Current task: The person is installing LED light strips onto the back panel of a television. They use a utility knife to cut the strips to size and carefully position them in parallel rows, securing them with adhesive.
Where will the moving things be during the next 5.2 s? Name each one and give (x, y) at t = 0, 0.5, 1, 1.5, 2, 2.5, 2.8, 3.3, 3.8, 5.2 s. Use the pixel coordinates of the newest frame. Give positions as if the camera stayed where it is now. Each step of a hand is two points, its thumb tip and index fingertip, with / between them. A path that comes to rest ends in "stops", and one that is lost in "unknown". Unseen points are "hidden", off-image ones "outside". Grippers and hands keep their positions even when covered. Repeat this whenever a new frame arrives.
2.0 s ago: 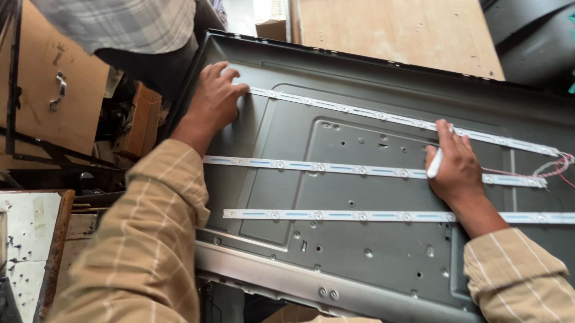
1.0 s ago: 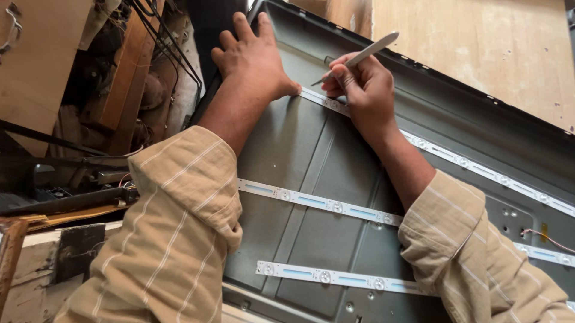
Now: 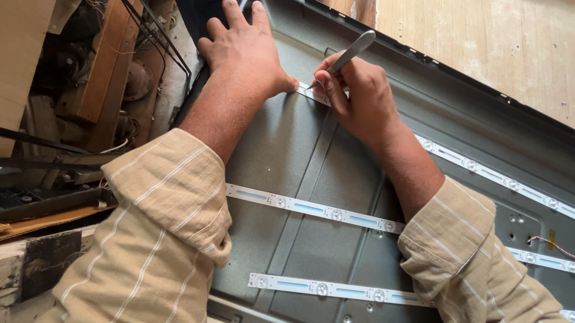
silver scalpel-style utility knife: (343, 59) (347, 60) (349, 58) (358, 61) (357, 60) (358, 60) (361, 66) (365, 87) (357, 116) (364, 85)
long white LED strip: (461, 161) (463, 161) (465, 163) (467, 163) (467, 164) (469, 165) (470, 165) (474, 167) (473, 166) (478, 169)
right hand: (320, 74)/(325, 71) (324, 70)/(325, 66) (324, 72)/(326, 70) (333, 67)/(334, 75) (334, 62)/(327, 75) (328, 74)/(326, 76) (329, 75)/(332, 77) (325, 97)/(331, 90) (325, 106)/(325, 103) (327, 95)/(332, 92)

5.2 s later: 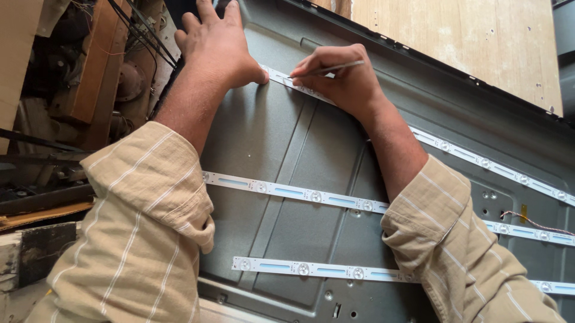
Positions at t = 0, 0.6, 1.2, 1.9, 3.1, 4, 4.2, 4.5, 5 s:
silver scalpel-style utility knife: (327, 69) (324, 51) (327, 55) (325, 93) (340, 72) (333, 75) (342, 67) (352, 57) (353, 59)
long white LED strip: (438, 144) (442, 142) (443, 142) (442, 142) (447, 145) (446, 149) (444, 150) (444, 152) (441, 155)
left hand: (264, 83)/(229, 2) (266, 82)/(231, 2) (266, 83)/(230, 2) (267, 81)/(232, 0) (270, 84)/(273, 40) (282, 90)/(281, 80) (282, 88)/(280, 79) (274, 77)/(273, 72) (270, 83)/(265, 73)
right hand: (295, 81)/(299, 77) (291, 70)/(296, 66) (295, 74)/(304, 72) (299, 91)/(296, 86) (304, 84)/(309, 78) (298, 87)/(308, 78) (305, 82)/(312, 75) (316, 65)/(324, 65) (319, 67)/(327, 67)

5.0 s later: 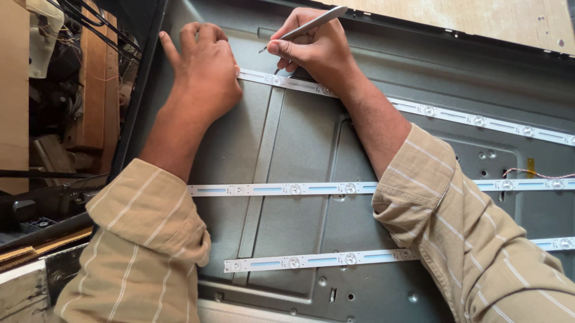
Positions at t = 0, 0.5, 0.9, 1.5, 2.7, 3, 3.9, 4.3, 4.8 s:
silver scalpel-style utility knife: (305, 28) (306, 28) (307, 26) outside (451, 170) (477, 181) (556, 191) outside outside
long white LED strip: (428, 111) (428, 112) (429, 112) (529, 153) (476, 153) (482, 158) (465, 153) (459, 147) (465, 146)
left hand: (233, 72)/(226, 63) (236, 69)/(234, 64) (222, 61)/(234, 53) (282, 104)/(293, 95) (394, 150)/(372, 109) (391, 154)/(369, 113) (392, 153)/(369, 110) (385, 143)/(362, 102) (391, 147)/(369, 104)
right hand: (270, 44)/(280, 43) (270, 42)/(280, 41) (271, 41)/(280, 41) outside (435, 173)/(457, 131) (466, 187)/(481, 147) (563, 193)/outside outside outside

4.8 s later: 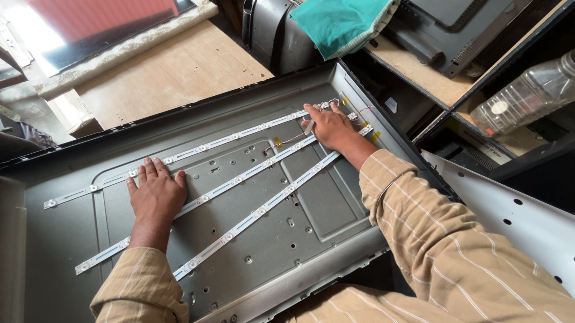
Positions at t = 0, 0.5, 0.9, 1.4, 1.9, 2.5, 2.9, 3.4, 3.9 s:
silver scalpel-style utility knife: (311, 125) (332, 95) (367, 65) (366, 59) (388, 82) (429, 124) (400, 134) (366, 145) (361, 158)
long white LED strip: (205, 147) (205, 146) (205, 144) (221, 131) (216, 132) stops
long white LED strip with blue adhesive backing: (236, 180) (236, 180) (236, 180) (236, 180) (236, 180) (236, 180) (259, 160) (248, 169) (241, 187)
right hand: (309, 119)/(308, 103) (326, 96)/(325, 86) (325, 97)/(355, 67) (325, 98)/(350, 85) (333, 84)/(364, 50) (444, 130)/(420, 137) (441, 140)/(428, 134) (355, 162)/(347, 143) (351, 166)/(354, 156)

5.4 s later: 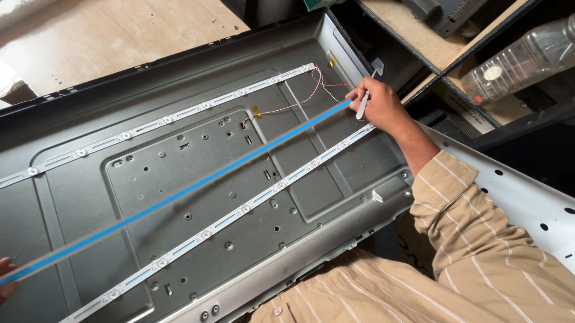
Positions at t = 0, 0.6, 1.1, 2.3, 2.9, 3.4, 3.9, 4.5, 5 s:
long white LED strip with blue adhesive backing: (198, 185) (203, 175) (219, 148) (208, 160) (199, 157) (230, 139) (227, 140) (222, 129) (224, 139)
left hand: (38, 246)/(32, 240) (12, 258)/(19, 247) (20, 235)/(17, 224) (9, 248)/(18, 243) (4, 239)/(13, 240) outside outside/(0, 235) (125, 191)/(117, 163) (152, 171)/(162, 167)
right hand: (353, 103)/(363, 99) (341, 103)/(354, 100) (351, 97)/(361, 96) (356, 106)/(358, 104) (355, 101)/(360, 103) (350, 105)/(353, 105) (355, 98)/(361, 102) (360, 98)/(365, 105) (360, 102)/(364, 107)

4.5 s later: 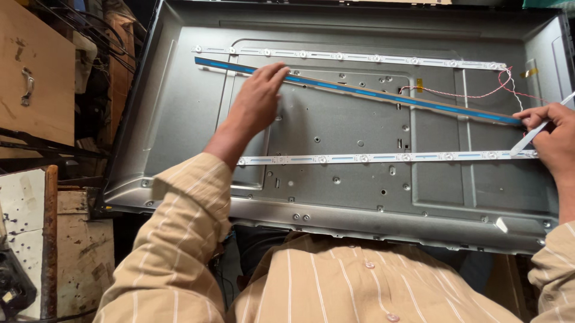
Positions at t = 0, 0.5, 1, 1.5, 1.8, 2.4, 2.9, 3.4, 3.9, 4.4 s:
silver scalpel-style utility knife: (542, 127) (543, 124) outside outside outside outside (557, 119) (561, 117) (563, 118) (566, 114)
long white LED strip with blue adhesive backing: (355, 92) (352, 101) (339, 100) (330, 100) stops
left hand: (276, 93)/(284, 67) (301, 88)/(309, 89) (305, 96)/(314, 92) (300, 98)/(309, 94) (301, 100)/(308, 97) (300, 99)/(310, 95) (287, 93)/(305, 89) stops
right hand: (528, 122)/(531, 131) (530, 123)/(531, 130) outside/(561, 98) (556, 113)/(558, 113) (552, 113)/(553, 115) (547, 112)/(547, 114) (534, 114)/(532, 117) (544, 108)/(537, 111) (547, 108)/(542, 111) (548, 106)/(547, 109)

